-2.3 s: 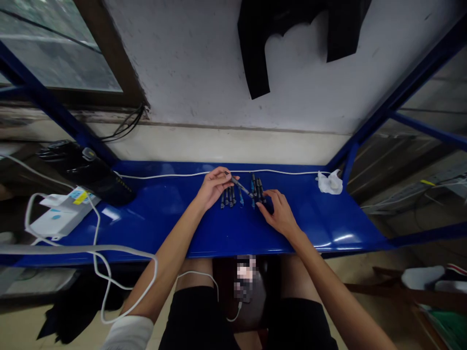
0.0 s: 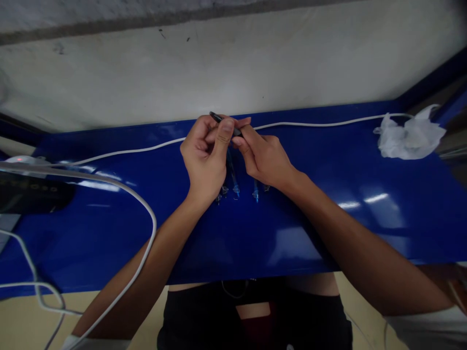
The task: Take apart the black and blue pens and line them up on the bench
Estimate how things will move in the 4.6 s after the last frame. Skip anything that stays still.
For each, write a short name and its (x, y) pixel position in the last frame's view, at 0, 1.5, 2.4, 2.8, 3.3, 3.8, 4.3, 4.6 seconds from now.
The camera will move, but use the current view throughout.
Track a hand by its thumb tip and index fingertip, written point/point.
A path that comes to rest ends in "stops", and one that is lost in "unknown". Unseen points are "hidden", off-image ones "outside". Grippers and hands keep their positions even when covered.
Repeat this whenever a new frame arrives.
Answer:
left hand: (233, 119)/(230, 134) (239, 124)/(235, 114) (233, 117)/(232, 120) (238, 123)/(236, 112) (235, 121)/(231, 112) (238, 121)/(228, 131) (236, 121)/(232, 115) (231, 125)/(227, 129)
right hand: (235, 143)/(227, 129) (237, 138)/(233, 133) (237, 139)/(231, 130) (237, 137)/(231, 130) (237, 137)/(234, 135) (235, 139)/(233, 139) (235, 137)/(233, 135) (233, 139)/(231, 136)

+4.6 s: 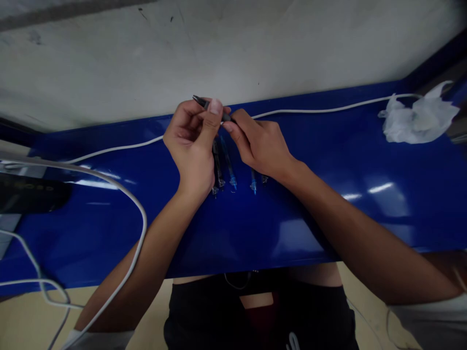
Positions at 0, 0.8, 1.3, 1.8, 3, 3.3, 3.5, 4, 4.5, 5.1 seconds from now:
black pen with grey grip: (226, 117) (224, 113) (214, 108) (201, 103) (211, 106) (204, 104) (199, 104) (197, 104) (208, 109) (227, 116)
left hand: (220, 111)/(219, 117) (219, 99)/(216, 105) (207, 93)/(209, 101) (180, 84)/(189, 94) (222, 101)/(211, 101) (215, 97)/(204, 98) (191, 87)/(186, 93) (184, 88)/(184, 92) (205, 93)/(202, 98) (247, 117)/(234, 119)
right hand: (226, 128)/(225, 126) (227, 124)/(224, 118) (225, 123)/(226, 122) (228, 123)/(227, 121) (226, 123)/(226, 121) (224, 126)/(228, 119) (227, 124)/(229, 120) (229, 123)/(230, 122) (227, 126)/(229, 124) (230, 128)/(233, 115)

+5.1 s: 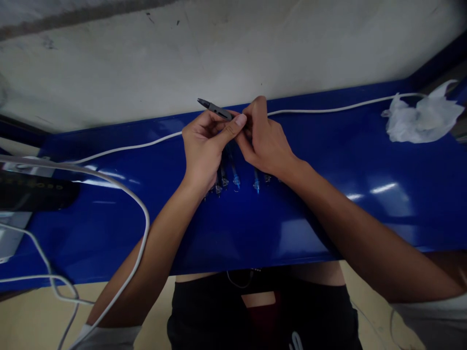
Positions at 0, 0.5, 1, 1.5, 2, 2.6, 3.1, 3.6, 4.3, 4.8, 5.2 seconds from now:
left hand: (250, 118)/(238, 120) (242, 110)/(236, 114) (243, 113)/(238, 114) (238, 111)/(234, 109) (236, 110)/(232, 105) (236, 107)/(231, 105) (235, 108)/(231, 106) (232, 106)/(231, 105) (230, 104)/(230, 106) (233, 104)/(231, 109) (228, 102)/(231, 115)
right hand: (233, 128)/(237, 116) (234, 127)/(235, 114) (233, 126)/(238, 121) (233, 123)/(234, 123) (233, 123)/(234, 120) (234, 121)/(232, 119) (234, 122)/(232, 119) (233, 123)/(230, 117) (235, 121)/(232, 123) (236, 121)/(231, 125) (230, 116)/(232, 131)

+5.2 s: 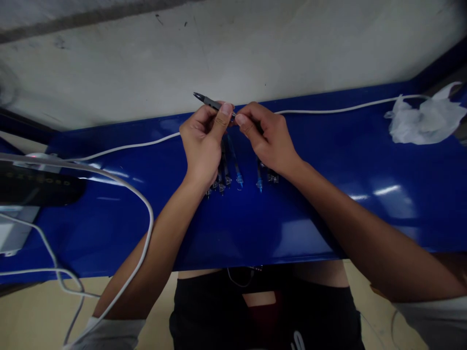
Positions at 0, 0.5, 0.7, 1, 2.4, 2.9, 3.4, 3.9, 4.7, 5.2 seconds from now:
black pen with grey grip: (233, 115) (244, 106) (272, 102) (287, 113) (308, 145) (281, 157) (289, 160) stops
black pen with clear barrel: hidden hidden (201, 183) (201, 183) (201, 183) (201, 183) (193, 182) (204, 178) (190, 183) (163, 143)
left hand: (233, 102)/(235, 114) (221, 93)/(231, 106) (182, 81)/(213, 101) (182, 77)/(212, 107) (169, 82)/(195, 108) (210, 114)/(208, 121) (217, 147)/(210, 146) (217, 154)/(210, 150) (211, 163)/(209, 156) (202, 144)/(204, 133)
right hand: (234, 115)/(236, 130) (256, 82)/(260, 106) (287, 65)/(275, 97) (313, 59)/(297, 111) (290, 153)/(294, 132) (260, 196)/(274, 149) (272, 230)/(277, 208) (265, 256)/(267, 251) (260, 251)/(269, 238) (257, 254)/(267, 240)

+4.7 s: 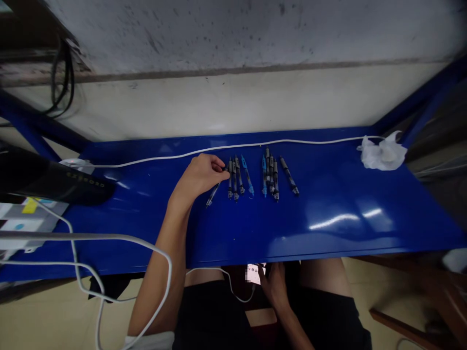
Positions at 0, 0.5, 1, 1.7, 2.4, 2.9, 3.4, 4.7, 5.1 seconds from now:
black pen with clear barrel: (216, 188) (217, 157) (260, 150) (248, 151) (263, 173) (240, 147) (252, 148) (259, 150) (258, 153)
left hand: (226, 175)/(225, 169) (226, 159)/(229, 152) (262, 173)/(277, 175) (238, 144)/(230, 138) (255, 155)/(251, 151) (233, 142)/(229, 144) (236, 144)/(240, 143) (246, 151)/(239, 141) (249, 153)/(240, 141)
right hand: (260, 264)/(269, 252) (257, 267)/(267, 253) (256, 275)/(266, 257) (258, 275)/(269, 253) (278, 265)/(270, 255) (237, 154)/(240, 154) (247, 158)/(244, 157) (245, 159)/(243, 159) (243, 161)/(241, 160)

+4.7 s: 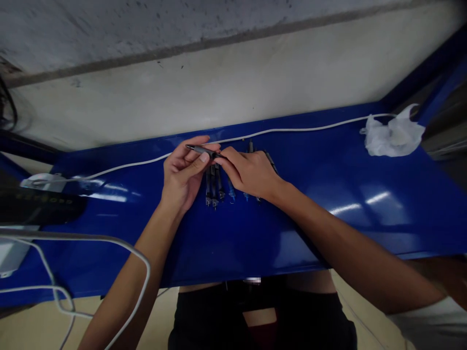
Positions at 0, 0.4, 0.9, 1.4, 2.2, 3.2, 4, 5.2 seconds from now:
black pen with clear barrel: (214, 155) (214, 156) (215, 160) (215, 158) (209, 165) (185, 148) (214, 155) (210, 154)
left hand: (211, 153)/(205, 140) (215, 155)/(207, 140) (214, 151)/(207, 150) (216, 157)/(207, 143) (205, 146)/(201, 166) (155, 131)/(166, 137) (214, 153)/(208, 144) (207, 147)/(202, 144)

